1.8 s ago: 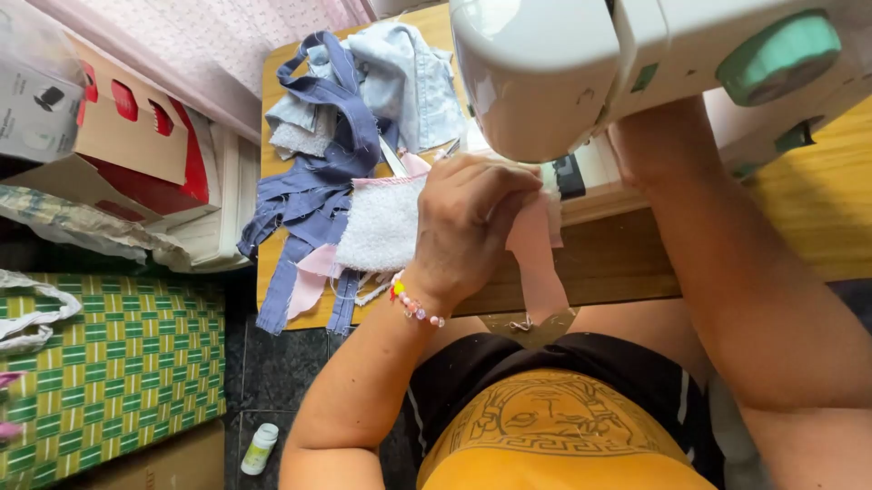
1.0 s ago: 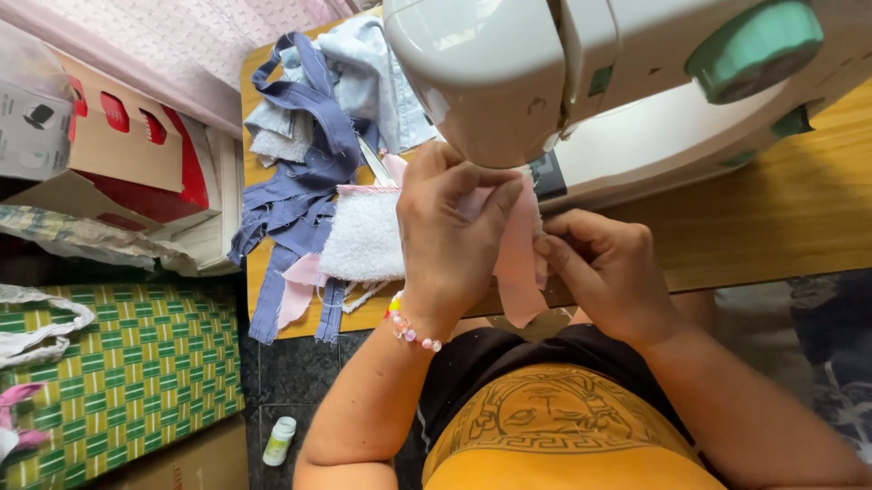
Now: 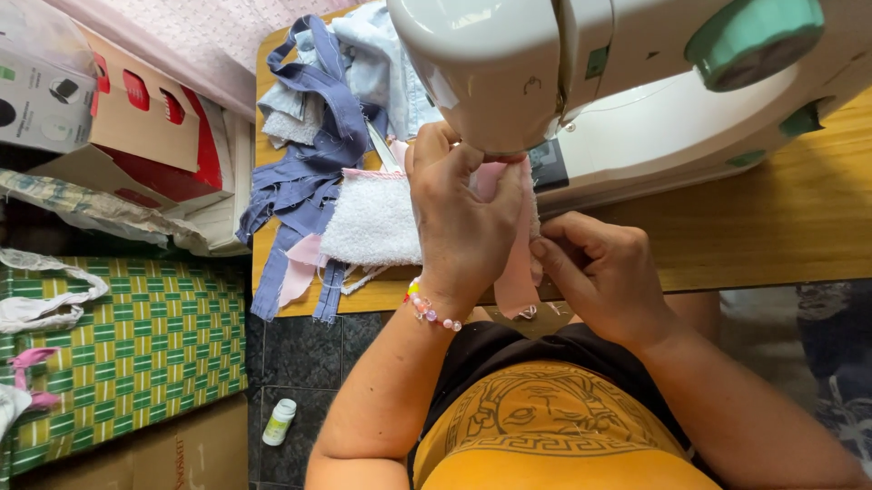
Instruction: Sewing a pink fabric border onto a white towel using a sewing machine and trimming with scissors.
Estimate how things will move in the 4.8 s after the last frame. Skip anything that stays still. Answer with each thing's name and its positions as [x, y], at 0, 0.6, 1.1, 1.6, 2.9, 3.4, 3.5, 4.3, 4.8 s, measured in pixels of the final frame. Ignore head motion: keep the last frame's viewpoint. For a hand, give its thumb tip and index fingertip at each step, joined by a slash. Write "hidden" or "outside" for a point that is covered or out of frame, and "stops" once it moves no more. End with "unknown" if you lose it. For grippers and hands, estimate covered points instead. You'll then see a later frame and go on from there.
white towel with pink edging: [396, 216] [396, 216] [399, 212] [402, 209] [426, 202] stops
pink fabric strip: [519, 245] [524, 265] [522, 271] [524, 262] [525, 204] [510, 219] stops
left hand: [517, 159]/[512, 161] [541, 215]/[519, 160] [545, 245]/[519, 168] [549, 218]/[533, 159] [522, 248]/[545, 219] [506, 267]/[519, 255] [502, 265]/[515, 251] [529, 292]/[536, 283] [536, 288]/[541, 275]
right hand: [533, 244]/[536, 257] [535, 244]/[537, 259] [529, 252]/[538, 255] [557, 223]/[552, 217] [545, 240]/[535, 226] [551, 250]/[530, 232] [546, 260]/[530, 230] [531, 265]/[539, 272] [526, 255]/[530, 271]

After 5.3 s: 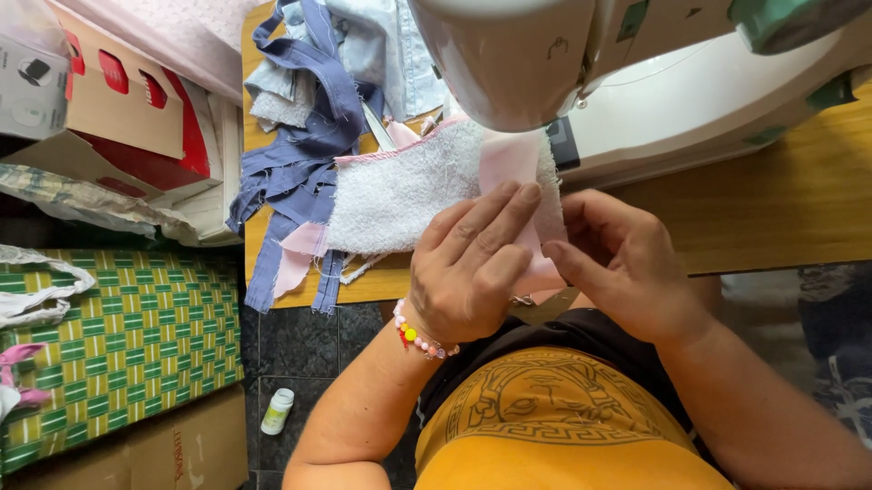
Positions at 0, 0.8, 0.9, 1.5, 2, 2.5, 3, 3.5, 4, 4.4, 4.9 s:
white towel with pink edging: [425, 184] [403, 190] [406, 188] [396, 186] [405, 177] [401, 172] [470, 206] [476, 208] [477, 206] [478, 202] [392, 180]
pink fabric strip: [525, 220] [537, 231] [538, 233] [529, 231] [530, 234] [530, 242] [523, 206] [523, 205] [523, 206] [522, 206] [528, 222]
left hand: [534, 255]/[525, 248] [557, 181]/[557, 158] [565, 181]/[564, 160] [550, 189]/[553, 165] [519, 201]/[549, 174] [521, 198]/[539, 195] [508, 232]/[519, 138] [510, 243]/[531, 141] [502, 241]/[532, 135] [505, 218]/[536, 134] [502, 190]/[547, 159]
right hand: [539, 242]/[536, 238] [533, 215]/[540, 226] [537, 214]/[552, 236] [536, 220]/[525, 210] [536, 219]/[544, 212] [538, 227]/[539, 169] [537, 229]/[542, 173] [539, 226]/[544, 171] [538, 227]/[542, 167] [538, 226]/[545, 159] [540, 222]/[588, 200]

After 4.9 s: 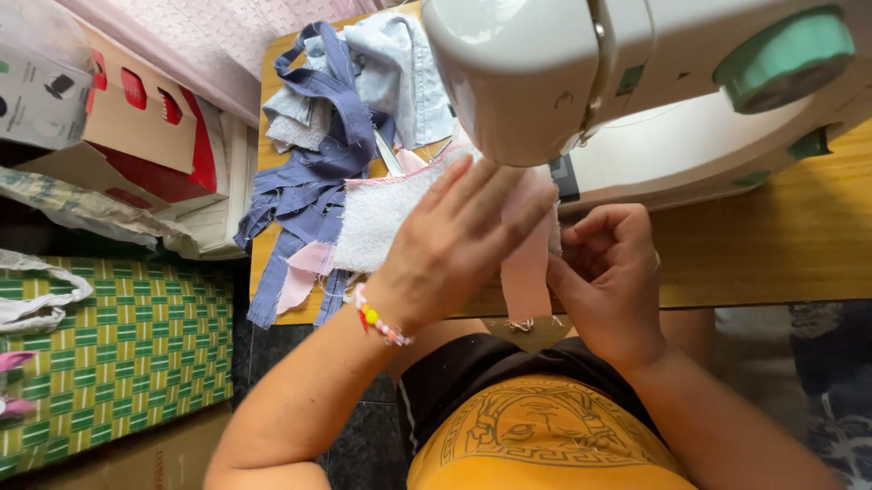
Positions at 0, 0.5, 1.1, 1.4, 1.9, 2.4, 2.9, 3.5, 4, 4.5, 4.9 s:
white towel with pink edging: [401, 207] [440, 205] [438, 205] [439, 204] [438, 204] [487, 242] [489, 242] [489, 239] [492, 238] [492, 233] [490, 229]
pink fabric strip: [527, 252] [531, 205] [528, 207] [528, 208] [528, 211] [539, 231] stops
left hand: [504, 221]/[548, 194] [553, 265]/[563, 252] [550, 283]/[567, 260] [550, 287]/[566, 264] [553, 293]/[563, 278] [524, 291]/[532, 177] [526, 287]/[544, 173] [527, 275]/[541, 175] [506, 280]/[546, 173] [507, 275]/[551, 171] [504, 266]/[549, 167]
right hand: [539, 252]/[585, 233] [534, 261]/[533, 238] [536, 258]/[528, 234] [540, 258]/[529, 242] [558, 231]/[537, 258] [557, 237]/[545, 261] [552, 241]/[545, 264] [552, 243]/[541, 255] [552, 237]/[540, 247] [555, 237]/[543, 241] [554, 232]/[544, 239]

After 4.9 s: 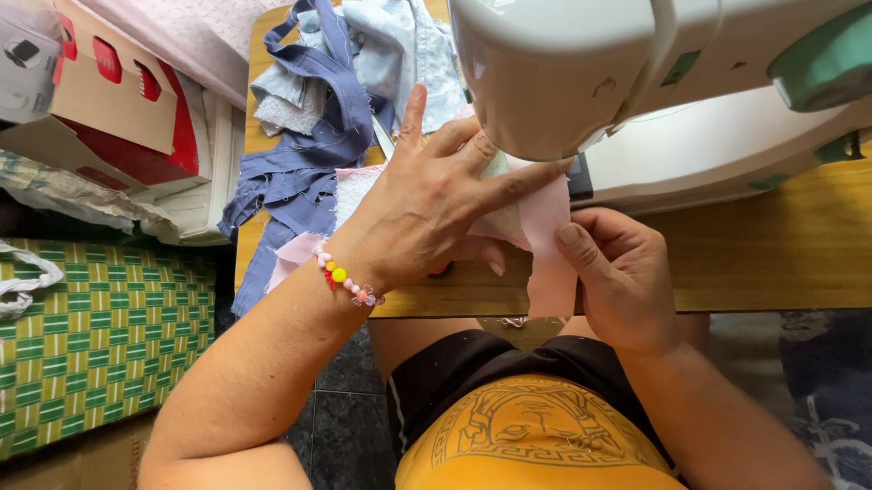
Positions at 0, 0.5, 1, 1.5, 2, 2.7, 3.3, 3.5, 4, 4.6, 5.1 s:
white towel with pink edging: [496, 223] [406, 195] [443, 193] [446, 193] [448, 193] [447, 192] [448, 154] [460, 142] [461, 146] [464, 142] [463, 137]
pink fabric strip: [544, 229] [556, 239] [546, 219] [544, 212] [543, 210] [542, 209] [547, 232] stops
left hand: [508, 262]/[563, 161] [512, 223]/[563, 192] [554, 285]/[560, 263] [568, 287]/[577, 272] [577, 300]/[580, 281] [576, 296]/[586, 283] [535, 242]/[523, 201] [533, 246]/[524, 195] [520, 295]/[520, 185] [508, 306]/[544, 188] [499, 289]/[551, 184]
right hand: [564, 229]/[550, 236] [592, 236]/[560, 218] [569, 254]/[543, 227] [576, 243]/[542, 237] [575, 235]/[541, 238] [575, 231]/[547, 246] [568, 230]/[546, 250] [571, 231]/[548, 250] [567, 229]/[550, 255] [568, 239]/[550, 255] [572, 239]/[557, 257]

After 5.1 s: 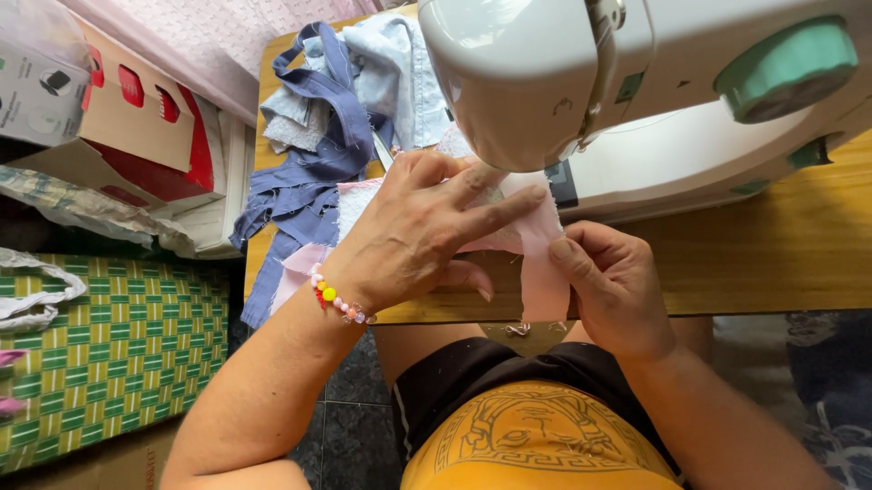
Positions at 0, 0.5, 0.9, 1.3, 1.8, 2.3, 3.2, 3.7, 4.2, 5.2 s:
white towel with pink edging: [454, 150] [454, 146] [452, 143] [449, 137] [408, 194] [423, 195] [408, 189] [456, 208] [463, 207] [463, 203]
pink fabric strip: [538, 240] [540, 239] [540, 238] [540, 240] [542, 253] [545, 257] [537, 261] [532, 242] stops
left hand: [491, 294]/[535, 192] [496, 284]/[536, 187] [498, 279]/[538, 182] [489, 270]/[535, 179] [520, 240]/[554, 213] [523, 253]/[545, 222] [510, 243]/[534, 217] [476, 109]/[492, 80] [484, 109]/[452, 132] [470, 105]/[441, 124]
right hand: [559, 245]/[546, 263] [560, 240]/[547, 259] [560, 234]/[543, 249] [554, 225]/[539, 246] [555, 227]/[546, 254] [567, 235]/[545, 277] [572, 257]/[539, 238] [552, 243]/[548, 240] [556, 244]/[547, 239] [553, 235]/[540, 227]

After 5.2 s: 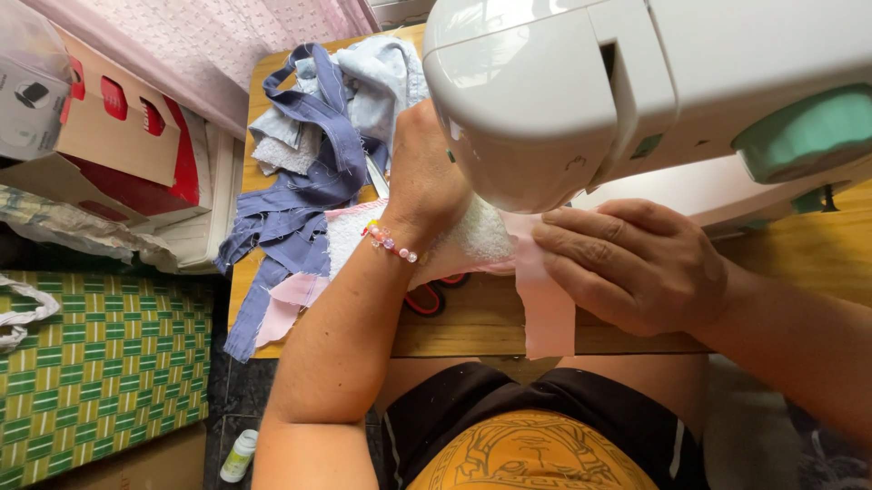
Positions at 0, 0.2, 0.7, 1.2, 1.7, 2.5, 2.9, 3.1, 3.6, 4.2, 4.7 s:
white towel with pink edging: [469, 234] [469, 233] [464, 228] [461, 222] [458, 219] [405, 209] [398, 208] [398, 207] [462, 220] stops
left hand: [475, 133]/[446, 151] [471, 137]/[442, 147] [477, 128]/[446, 138] [474, 117]/[446, 130] [470, 110]/[447, 123] [528, 276]/[537, 234] [529, 281]/[534, 228] [521, 290]/[532, 231] [488, 143]/[453, 142] [485, 134]/[448, 140] [481, 127]/[449, 137]
right hand: [565, 273]/[551, 263] [561, 267]/[547, 258] [566, 236]/[547, 244] [566, 237]/[548, 232] [559, 235]/[548, 227] [588, 249]/[548, 237] [575, 253]/[553, 228] [568, 258]/[548, 226] [561, 265]/[549, 231] [546, 268]/[549, 222] [540, 297]/[548, 227]

